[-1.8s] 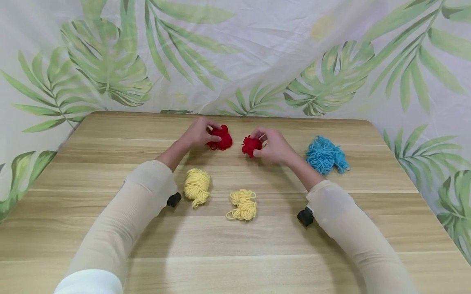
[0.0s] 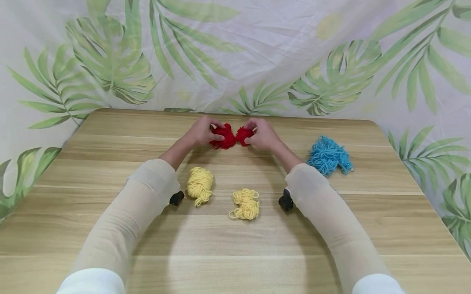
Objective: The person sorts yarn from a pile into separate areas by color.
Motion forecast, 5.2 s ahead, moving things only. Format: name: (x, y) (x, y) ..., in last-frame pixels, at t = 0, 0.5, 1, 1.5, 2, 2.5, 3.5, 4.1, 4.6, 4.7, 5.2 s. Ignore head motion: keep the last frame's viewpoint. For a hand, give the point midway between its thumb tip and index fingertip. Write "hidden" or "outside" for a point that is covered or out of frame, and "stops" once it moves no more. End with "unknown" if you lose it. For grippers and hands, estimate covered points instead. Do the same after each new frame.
large yellow yarn ball: (200, 185) (200, 185) (200, 185) (200, 185) (200, 185) (200, 185) (199, 184) (198, 184) (190, 177) (187, 175) (169, 169)
left hand: (216, 134) (216, 133) (211, 132) (209, 138) (209, 154) (205, 169) (193, 181) (191, 178) (182, 170) (179, 169) (161, 161)
right hand: (236, 135) (235, 134) (235, 133) (237, 135) (238, 136) (239, 137) (241, 142) (241, 146) (240, 150) (239, 151) (235, 159)

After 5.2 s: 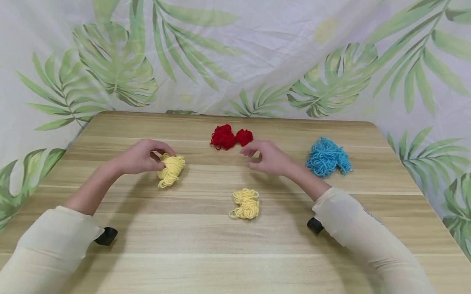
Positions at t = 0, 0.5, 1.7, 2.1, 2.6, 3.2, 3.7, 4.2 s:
large yellow yarn ball: (171, 170) (155, 166) (147, 165) stops
small loose yellow yarn bundle: (246, 204) (246, 204) (246, 204) (246, 206) (246, 206) (242, 201) (234, 190) (228, 184)
left hand: (163, 162) (146, 159) (140, 157) (143, 161) stops
right hand: (236, 159) (235, 165) (233, 194) (235, 203) (236, 203) (236, 196) (228, 185) (221, 180)

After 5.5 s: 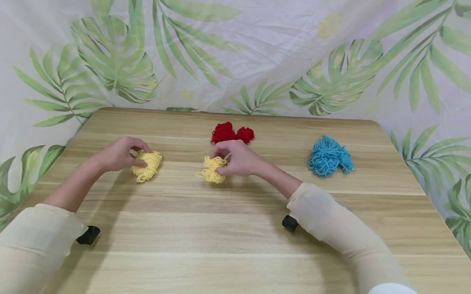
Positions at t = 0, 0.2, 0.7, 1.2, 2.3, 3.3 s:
small loose yellow yarn bundle: (214, 169) (211, 169) (203, 167) (194, 166) (179, 161) (168, 164)
right hand: (207, 165) (204, 165) (196, 162) (188, 161) (173, 157) (163, 160)

